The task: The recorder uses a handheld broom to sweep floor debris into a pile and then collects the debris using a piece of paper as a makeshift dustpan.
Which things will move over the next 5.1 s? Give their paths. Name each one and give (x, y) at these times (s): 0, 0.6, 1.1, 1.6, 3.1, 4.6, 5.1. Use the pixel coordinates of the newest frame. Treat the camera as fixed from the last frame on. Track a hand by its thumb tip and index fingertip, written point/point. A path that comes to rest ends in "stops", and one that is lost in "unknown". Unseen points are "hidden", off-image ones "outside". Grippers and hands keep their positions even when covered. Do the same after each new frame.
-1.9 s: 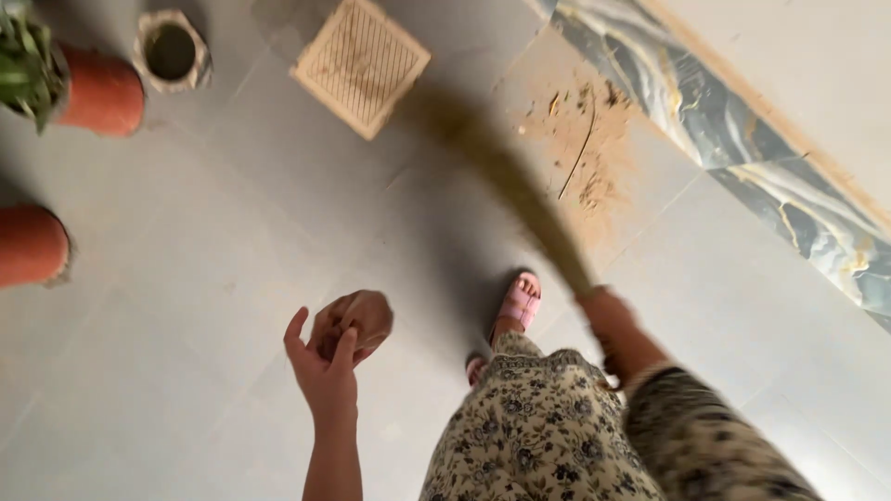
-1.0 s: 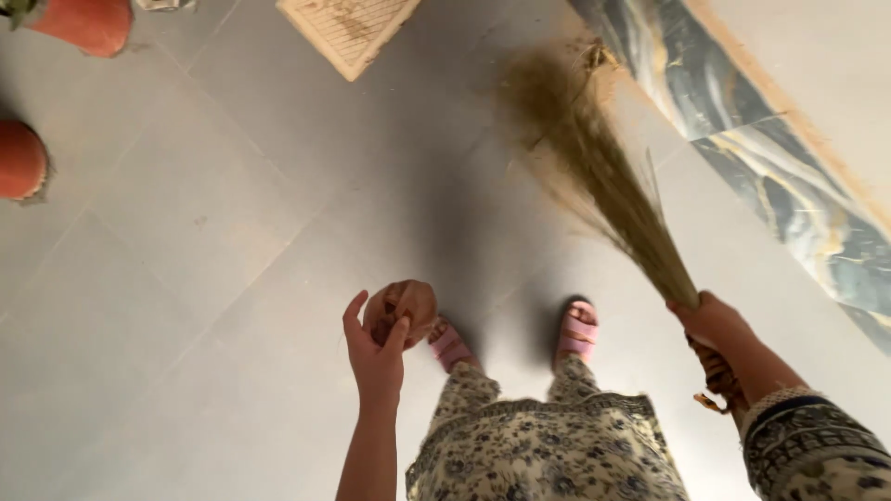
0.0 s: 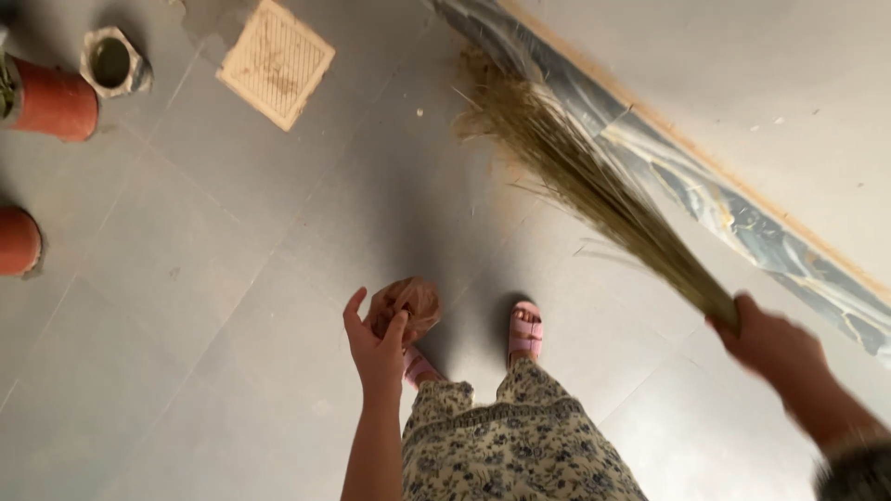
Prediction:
straw hand broom: (613, 209) (542, 248) (598, 294) (615, 224) (427, 153) (311, 72) (251, 52)
small brown bag: (406, 309) (413, 305) (382, 288) (280, 329) outside outside outside
pile of dirt and dry leaf debris: (480, 84) (490, 72) (490, 72) (465, 80) outside outside outside
left hand: (400, 311)/(366, 289) (411, 306)/(378, 285) (366, 298)/(323, 272) (247, 316)/(182, 280) outside outside outside
right hand: (711, 322)/(738, 321) (620, 335)/(633, 338) (716, 407)/(739, 399) (716, 344)/(747, 338) (406, 238)/(402, 265) (274, 168)/(293, 188) (174, 145)/(207, 176)

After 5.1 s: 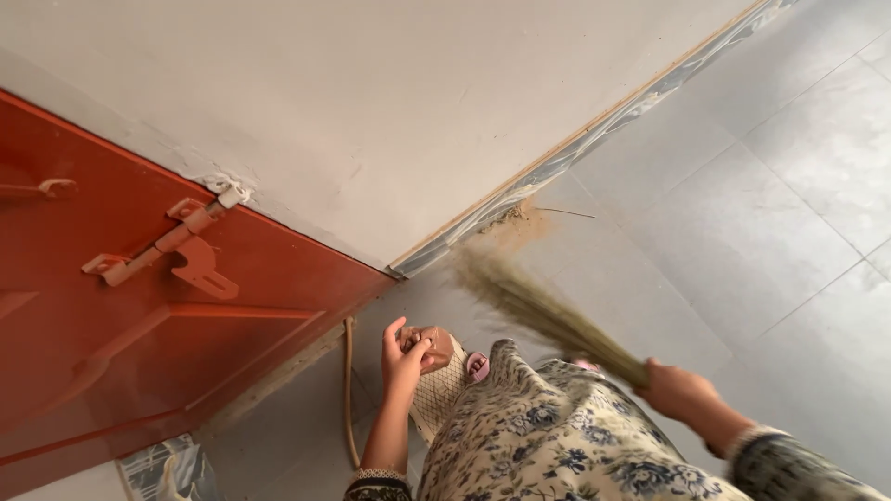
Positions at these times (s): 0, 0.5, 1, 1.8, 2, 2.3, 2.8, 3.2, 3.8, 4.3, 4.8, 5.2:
straw hand broom: (560, 320) (575, 284) (714, 290) (632, 235) stops
small brown bag: (429, 347) (420, 339) (481, 307) (531, 271) (518, 261) (510, 261) (496, 246) (493, 245) (490, 242) (494, 241) (482, 250) (480, 249)
long loose straw: (564, 212) (564, 212) (564, 212) (564, 212) (564, 212) (564, 212) (564, 212) (564, 212) (564, 212) (536, 254) (530, 277) (508, 286)
left hand: (426, 340)/(405, 319) (418, 351)/(396, 329) (479, 307)/(451, 289) (527, 271)/(513, 253) (512, 268)/(497, 255) (508, 265)/(501, 265) (490, 256)/(486, 254) (485, 252)/(481, 251) (485, 249)/(481, 248) (487, 248)/(483, 246) (483, 256)/(476, 252) (477, 257)/(473, 254)
right hand: (632, 383)/(651, 374) (640, 345)/(647, 339) (787, 398)/(835, 394) (553, 278)/(549, 259) (541, 257)/(540, 253) (528, 231)/(528, 230) (499, 231)/(523, 206) (501, 241)/(495, 221) (509, 237)/(499, 225) (517, 214)/(516, 209) (487, 251)/(483, 250) (488, 252)/(484, 250)

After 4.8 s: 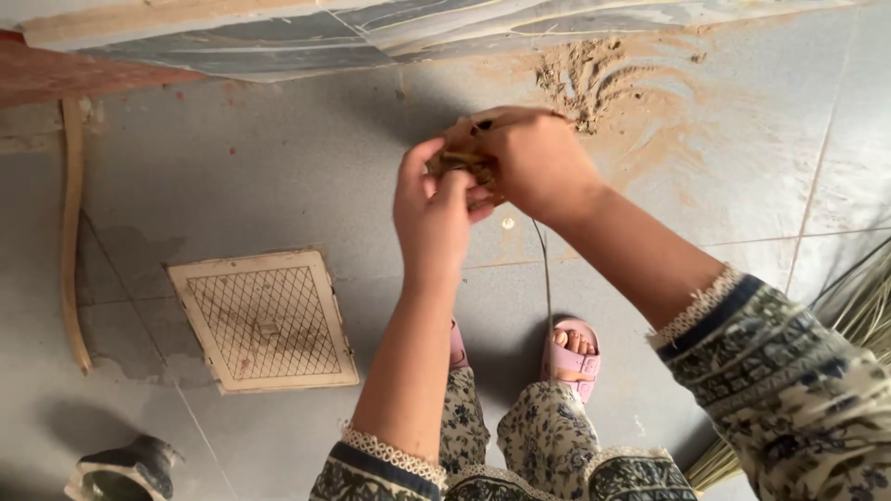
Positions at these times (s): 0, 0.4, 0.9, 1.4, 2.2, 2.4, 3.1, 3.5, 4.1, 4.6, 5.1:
small brown bag: (471, 150) (465, 145) (499, 141) (483, 148) (565, 210) (567, 224) (578, 214) (696, 306) (678, 335) (582, 279) (611, 278)
long loose straw: (544, 264) (486, 245) (478, 217) (512, 200) (584, 164) (574, 177) (662, 196) hidden hidden hidden hidden
left hand: (460, 176)/(448, 144) (442, 169)/(437, 146) (447, 156)/(447, 139) (445, 167)/(445, 134) (537, 180)/(546, 198) (539, 175)/(544, 203) (562, 236)/(546, 133) (641, 311)/(617, 183) (784, 409)/(884, 299) (661, 337)/(669, 233) (618, 317)/(626, 226)
right hand: (482, 161)/(471, 149) (484, 160)/(476, 147) (475, 268)/(454, 249) (523, 217)/(518, 212) (675, 82)/(671, 81) (598, 137)/(625, 119) outside/(822, 220) (655, 335)/(677, 305) (670, 234)/(636, 225) (632, 274)/(618, 257) (627, 280)/(633, 229)

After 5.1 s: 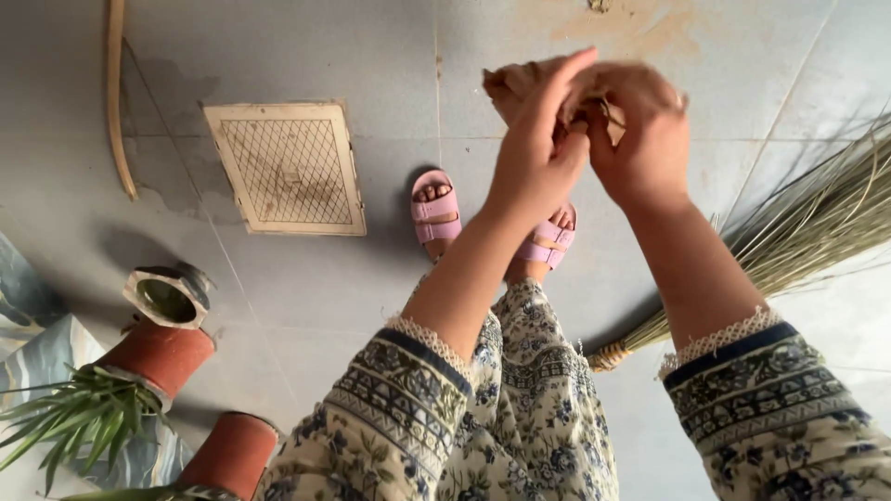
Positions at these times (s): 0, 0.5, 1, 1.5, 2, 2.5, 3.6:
small brown bag: (578, 97) (564, 49) (559, 47) (561, 63) (524, 3) (544, 22) (497, 42)
long loose straw: hidden (568, 40) (569, 44) (571, 47) (535, 3) (549, 11) (498, 28)
pile of dirt and dry leaf debris: (601, 7) (601, 7) (601, 7) (601, 7) outside outside outside
left hand: (578, 134)/(594, 52) (525, 57)/(521, 14) (524, 43)/(521, 11) (531, 45)/(529, 14) (492, 14)/outside (514, 16)/outside (471, 56)/(461, 10)
right hand: (593, 114)/(604, 68) (657, 12)/outside (640, 24)/outside (623, 48)/outside outside outside outside

